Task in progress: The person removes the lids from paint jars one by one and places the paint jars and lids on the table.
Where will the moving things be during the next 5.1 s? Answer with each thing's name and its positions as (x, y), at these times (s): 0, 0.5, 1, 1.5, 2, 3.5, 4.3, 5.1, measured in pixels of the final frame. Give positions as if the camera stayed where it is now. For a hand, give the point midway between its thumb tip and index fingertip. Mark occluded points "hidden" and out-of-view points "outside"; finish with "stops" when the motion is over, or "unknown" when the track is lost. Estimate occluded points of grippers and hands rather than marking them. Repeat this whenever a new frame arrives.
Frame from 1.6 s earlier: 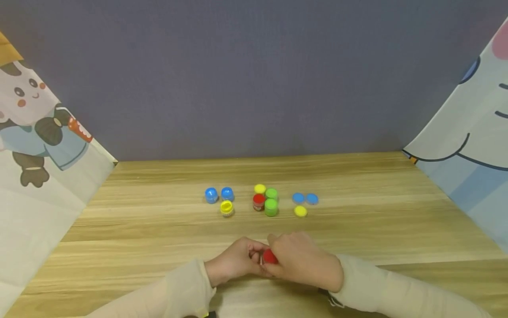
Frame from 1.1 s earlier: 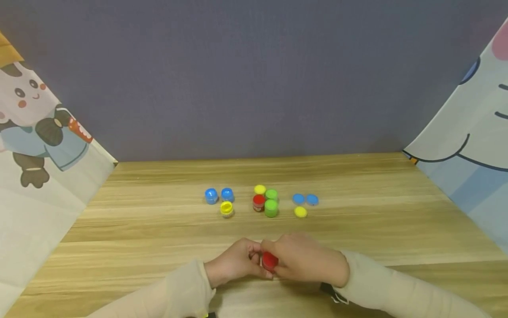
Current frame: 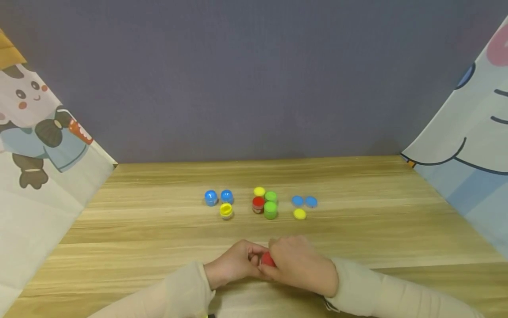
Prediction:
red paint jar: hidden (265, 263) (265, 257) (253, 248) (239, 240) (207, 207) (211, 210) (211, 211)
red jar lid: (268, 259) (270, 257) (278, 244) (295, 232) (311, 217) (311, 211) hidden (314, 213)
left hand: (276, 272) (275, 274) (273, 264) (260, 256) (245, 246) (208, 210) (213, 212) (213, 215)
right hand: (272, 266) (274, 267) (283, 255) (298, 240) (316, 224) (315, 217) (275, 216) (273, 213)

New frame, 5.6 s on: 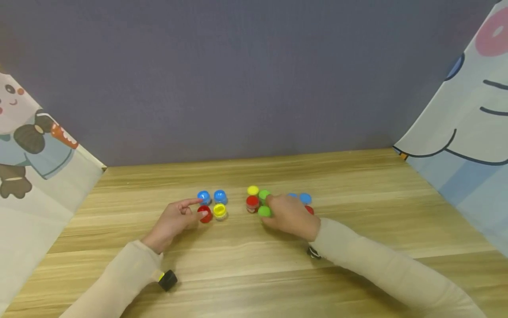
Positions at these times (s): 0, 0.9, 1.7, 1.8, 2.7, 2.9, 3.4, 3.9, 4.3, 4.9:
green paint jar: (264, 216) (261, 250) (261, 258) (261, 258) (260, 261) (261, 261) (262, 263) hidden hidden hidden
green jar lid: (264, 210) (262, 243) (263, 252) stops
left hand: (206, 209) (254, 245) (267, 262) (268, 262) (268, 270) stops
right hand: (269, 217) (265, 251) (267, 263) (268, 263) (269, 264) (268, 264) (265, 260) (260, 261) (265, 260) (264, 261)

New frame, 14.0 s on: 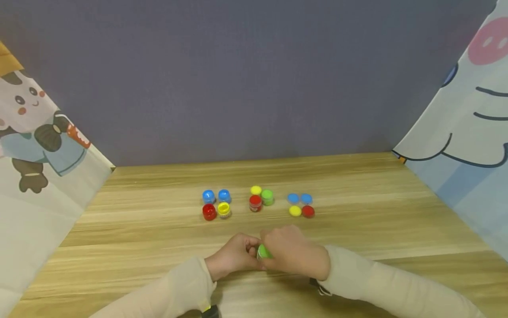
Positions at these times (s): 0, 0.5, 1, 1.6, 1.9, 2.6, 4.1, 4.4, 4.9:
green paint jar: (261, 257) (262, 256) (264, 257) (255, 247) (244, 237) (227, 224) stops
green jar lid: (264, 251) (265, 249) (266, 240) (285, 225) (291, 221) (297, 222) (297, 223) (297, 223) hidden
green paint jar with lid: (268, 197) (268, 197) (268, 197) (268, 197) (268, 197) (268, 197) (267, 195) (268, 195) (271, 213)
left hand: (270, 265) (270, 265) (269, 266) (261, 254) (249, 243) (231, 229) (229, 229) (227, 222) (245, 231)
right hand: (267, 259) (269, 257) (268, 245) (287, 230) (293, 228) (301, 229) (270, 201) (272, 202) (273, 219)

